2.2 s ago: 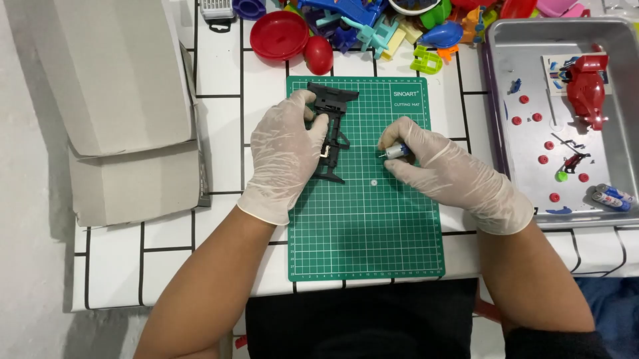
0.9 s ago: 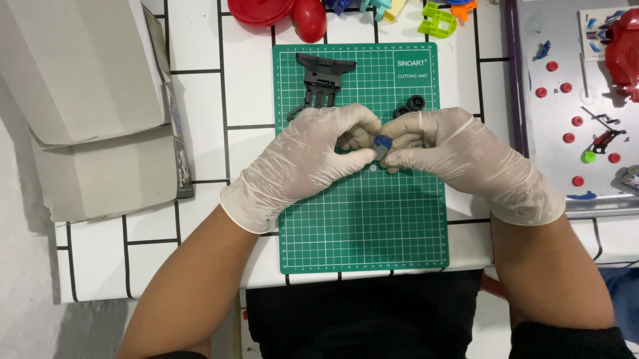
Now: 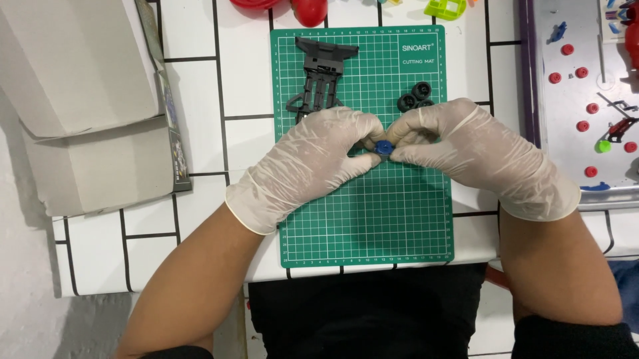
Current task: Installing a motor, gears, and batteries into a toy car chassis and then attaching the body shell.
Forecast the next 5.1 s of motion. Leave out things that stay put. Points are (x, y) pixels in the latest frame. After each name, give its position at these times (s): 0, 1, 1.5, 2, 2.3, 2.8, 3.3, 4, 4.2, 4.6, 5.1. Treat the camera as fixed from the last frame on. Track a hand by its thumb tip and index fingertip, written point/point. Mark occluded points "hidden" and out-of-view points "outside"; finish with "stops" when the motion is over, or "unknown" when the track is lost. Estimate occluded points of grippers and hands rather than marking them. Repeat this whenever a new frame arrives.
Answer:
small silver motor with blue cap: (383, 149) (377, 154) (374, 156) (376, 161) hidden hidden hidden (386, 96) (391, 101) (396, 107) (399, 108)
tiny white pinion gear: hidden hidden hidden hidden hidden hidden hidden (401, 113) (406, 119) (415, 121) hidden
left hand: (380, 159)/(377, 149) (376, 164)/(374, 154) (374, 165)/(373, 152) (370, 165)/(374, 152) (371, 166)/(374, 153) (368, 163)/(372, 155) (370, 167)/(374, 153) (383, 106)/(399, 104) (387, 111)/(399, 109) (395, 120)/(401, 103) (400, 128)/(411, 85)
right hand: (393, 156)/(383, 153) (383, 153)/(383, 157) (380, 155)/(385, 161) (378, 155)/(380, 163) (377, 155)/(386, 166) (374, 156)/(372, 162) (377, 159)/(386, 168) (402, 121)/(428, 102) (398, 120)/(419, 105) (405, 119)/(423, 113) (450, 105)/(423, 78)

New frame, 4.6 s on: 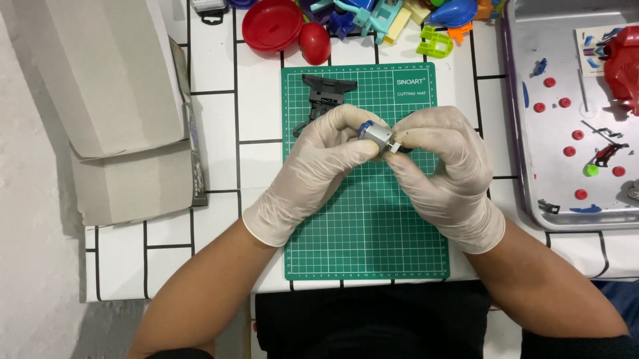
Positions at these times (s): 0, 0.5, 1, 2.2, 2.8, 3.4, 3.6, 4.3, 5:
black toy car chassis: (323, 104) (323, 104) (323, 104) (346, 130) (346, 129) (346, 129) (346, 130) (342, 130) (338, 129)
small silver motor with blue cap: (377, 135) (378, 136) (386, 136) (361, 138) (349, 151) stops
left hand: (376, 146)/(381, 132) (380, 152)/(387, 117) (377, 147)/(376, 103) (323, 141)/(327, 133) (325, 140)/(338, 136) (327, 143)/(338, 142) (329, 142)/(336, 143) (326, 143)/(332, 147) (328, 132)/(321, 143)
right hand: (387, 145)/(401, 140) (423, 134)/(402, 110) (395, 150)/(386, 124) (367, 150)/(359, 125) (353, 154)/(343, 138) stops

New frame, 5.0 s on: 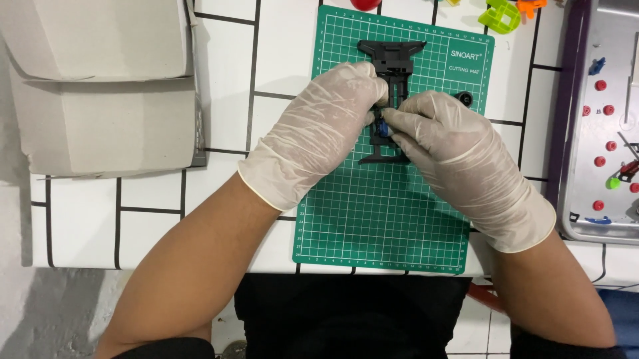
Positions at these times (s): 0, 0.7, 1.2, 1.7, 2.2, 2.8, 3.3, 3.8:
black toy car chassis: (390, 101) (388, 101) (390, 102) (402, 103) (437, 79) (460, 60) (450, 51) (446, 49)
small silver motor with blue cap: (386, 130) (382, 127) (383, 127) (394, 131) (421, 114) (436, 101) (434, 94) (424, 96)
tiny white pinion gear: hidden hidden hidden (410, 133) (428, 123) (454, 107) (453, 98) hidden
left hand: (373, 103)/(367, 115) (374, 107)/(376, 119) (375, 106)/(376, 115) (372, 119)/(387, 109) (399, 95)/(411, 90) (439, 113)/(437, 73) (437, 104)/(434, 71) (427, 102)/(427, 73)
right hand: (398, 130)/(387, 110) (394, 130)/(387, 117) (396, 127)/(388, 123) (475, 92)/(470, 79) (439, 128)/(453, 60) (418, 116)/(431, 77) (426, 125)/(468, 64) (417, 120)/(444, 70)

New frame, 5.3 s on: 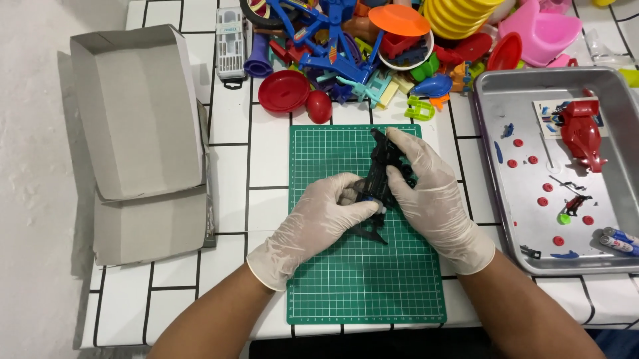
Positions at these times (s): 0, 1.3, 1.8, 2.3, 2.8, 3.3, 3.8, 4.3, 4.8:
black toy car chassis: (377, 183) (366, 187) (362, 196) (364, 199) (363, 198) (356, 183) (343, 169) (343, 173) (343, 175)
small silver motor with blue cap: (373, 204) (361, 207) (359, 216) (364, 221) (360, 219) (353, 205) (343, 189) (343, 193) (344, 195)
tiny white pinion gear: hidden (373, 212) (371, 220) (375, 224) (372, 223) (366, 206) (358, 188) (358, 192) (359, 194)
left hand: (378, 208)/(372, 195) (360, 163)/(369, 181) (367, 173)/(372, 182) (369, 185)/(389, 183) (359, 183)/(377, 181) (344, 162)/(365, 168) (329, 152)/(359, 151) (325, 152)/(364, 158) (331, 155)/(361, 158)
right hand: (391, 170)/(388, 130) (382, 172)/(383, 135) (372, 180)/(375, 141) (370, 181)/(373, 144) (378, 175)/(381, 137) (405, 158)/(405, 130) (420, 152)/(416, 143) (458, 141)/(459, 177) (434, 146)/(429, 169)

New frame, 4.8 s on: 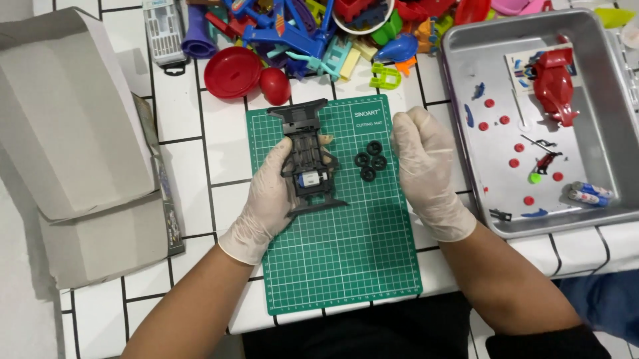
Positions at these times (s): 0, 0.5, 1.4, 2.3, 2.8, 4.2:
thin metal axle: (536, 144) hidden hidden (399, 157) (382, 146) (377, 147)
left hand: (289, 139)/(323, 137) (288, 136)/(330, 141) (286, 136)/(325, 137) (295, 139)/(320, 145) (294, 137)/(320, 146) (302, 141)/(323, 132)
right hand: (397, 117)/(394, 143) (532, 143)/(526, 138) (540, 149)/(545, 156) (404, 157)/(396, 152) (389, 143)/(387, 144) (380, 145)/(382, 143)

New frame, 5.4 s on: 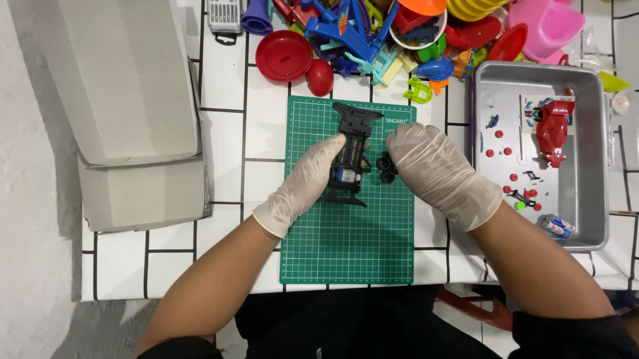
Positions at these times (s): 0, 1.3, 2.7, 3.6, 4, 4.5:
black toy car chassis: (349, 155) (345, 153) (345, 153) (345, 153) (353, 201) (344, 201)
small silver motor with blue cap: (346, 176) hidden (352, 179) (352, 179) (365, 209) (360, 200)
tiny white pinion gear: (358, 177) hidden (420, 202) (420, 202) hidden hidden
thin metal axle: hidden (406, 205) (380, 212) (382, 214) (365, 174) (347, 195)
black toy wheel: hidden (383, 200) (340, 210) (345, 223) (331, 179) (317, 202)
small lime green gear: (519, 205) (519, 205) (519, 205) (541, 197) (400, 240) (383, 201)
left hand: (358, 140)/(367, 132) (403, 222)/(415, 189) (361, 223)/(365, 202) (367, 235)/(370, 218) (353, 189)/(348, 172) (332, 212)/(328, 196)
right hand: (408, 147)/(407, 154) (415, 203)/(410, 194) (537, 218)/(542, 202) (553, 199)/(548, 188) (408, 242)/(396, 233) (388, 201)/(381, 193)

